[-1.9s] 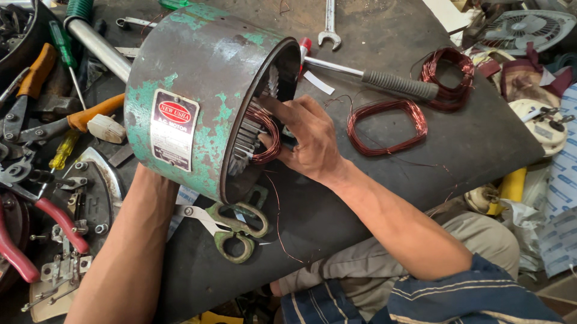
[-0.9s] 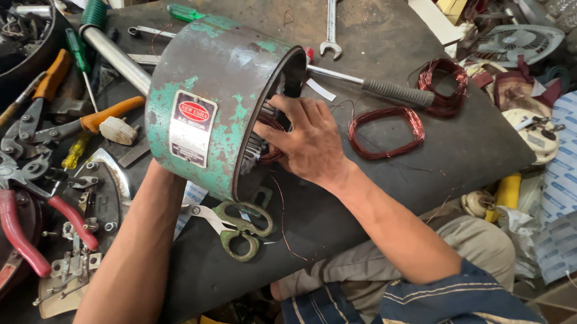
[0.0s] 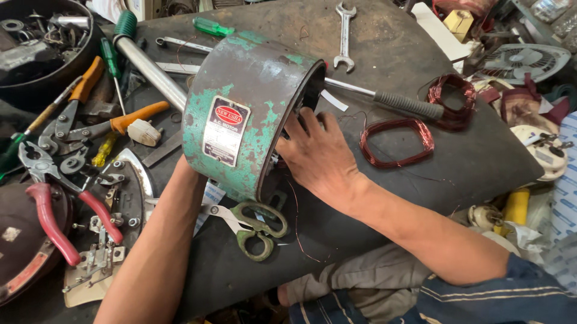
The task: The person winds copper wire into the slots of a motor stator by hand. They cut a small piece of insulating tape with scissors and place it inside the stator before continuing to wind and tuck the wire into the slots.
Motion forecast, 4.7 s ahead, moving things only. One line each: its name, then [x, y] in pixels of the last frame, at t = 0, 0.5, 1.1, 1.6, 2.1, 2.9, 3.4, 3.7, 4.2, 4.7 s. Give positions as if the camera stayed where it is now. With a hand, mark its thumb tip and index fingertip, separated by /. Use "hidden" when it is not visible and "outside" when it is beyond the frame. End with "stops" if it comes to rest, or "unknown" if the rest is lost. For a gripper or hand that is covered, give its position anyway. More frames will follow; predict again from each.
copper wire coil: [280, 151] [288, 156] [289, 153] [291, 149] stops
left hand: [221, 111]/[232, 104] [231, 111]/[240, 106] [232, 111]/[242, 106] [227, 109]/[240, 105] [213, 110]/[224, 107] [208, 112]/[218, 108] [202, 110]/[210, 107] [201, 108]/[209, 105] [206, 110]/[215, 109] [208, 110]/[217, 109]
right hand: [292, 152]/[279, 132] [301, 154]/[289, 132] [304, 166]/[289, 137] [289, 144]/[290, 136] [288, 136]/[287, 123] [286, 137]/[287, 112] [287, 137]/[289, 112] [286, 140]/[290, 112] [286, 138]/[285, 117] [287, 135]/[284, 117]

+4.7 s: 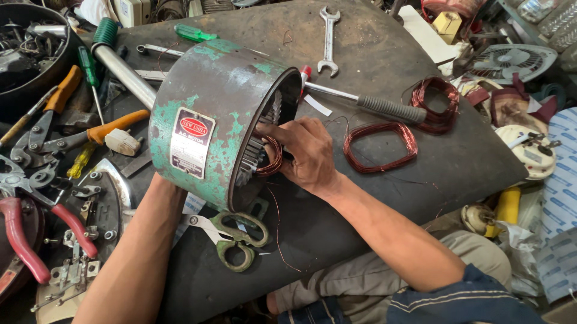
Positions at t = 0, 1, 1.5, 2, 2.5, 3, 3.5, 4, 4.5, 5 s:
copper wire coil: [270, 155] [271, 155] [271, 155] [271, 157] [272, 155] [273, 155] [271, 163] [267, 167] [268, 165] [266, 162]
left hand: [191, 117]/[200, 116] [187, 114]/[196, 114] [189, 113]/[199, 110] [199, 116]/[212, 110] [206, 123]/[219, 117] [211, 122]/[226, 114] [210, 123]/[224, 117] [212, 126]/[223, 122] [217, 130]/[226, 126] [204, 125]/[214, 119]
right hand: [264, 143]/[260, 125] [264, 143]/[259, 125] [262, 141]/[259, 124] [269, 144]/[262, 125] [267, 146]/[270, 120] [265, 143]/[271, 118] [273, 153]/[262, 141] [281, 154]/[269, 141] [287, 165]/[272, 144] [283, 164]/[273, 143]

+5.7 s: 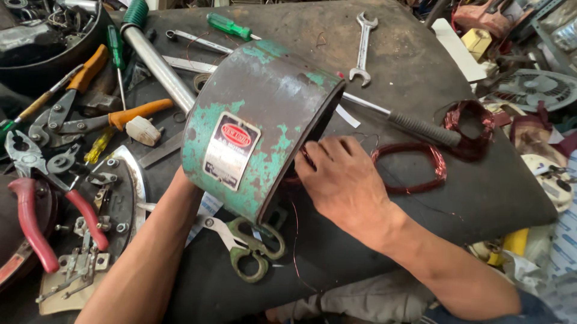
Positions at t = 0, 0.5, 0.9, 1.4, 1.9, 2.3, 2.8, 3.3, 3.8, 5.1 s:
copper wire coil: [300, 166] [303, 164] [300, 166] [295, 168] [298, 170] [298, 162] [287, 170] [290, 176] [290, 175] [297, 176]
left hand: [220, 125]/[230, 120] [229, 121]/[241, 113] [222, 117]/[234, 114] stops
right hand: [309, 179]/[299, 154] [291, 163]/[300, 138] [298, 156]/[305, 137] [291, 148]/[300, 137] [302, 154]/[302, 135] [288, 158]/[294, 135] [285, 147]/[290, 138] [289, 147]/[293, 138] [293, 144]/[296, 134] [312, 188]/[313, 133]

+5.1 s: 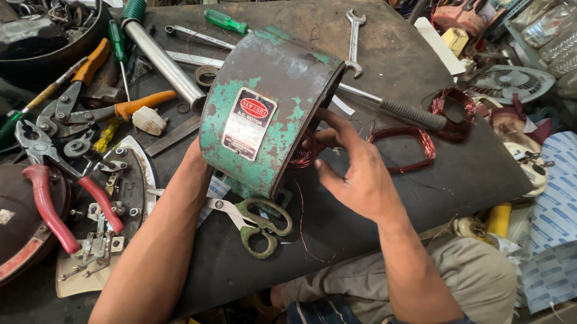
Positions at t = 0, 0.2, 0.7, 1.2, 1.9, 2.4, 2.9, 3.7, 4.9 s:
right hand: [318, 164]/[318, 111] [309, 162]/[313, 110] [307, 156]/[307, 123] [298, 137]/[303, 115] [300, 137]/[302, 117] [298, 139]/[301, 120] [300, 137]/[300, 120] [300, 140]/[313, 107] [301, 134]/[308, 115]

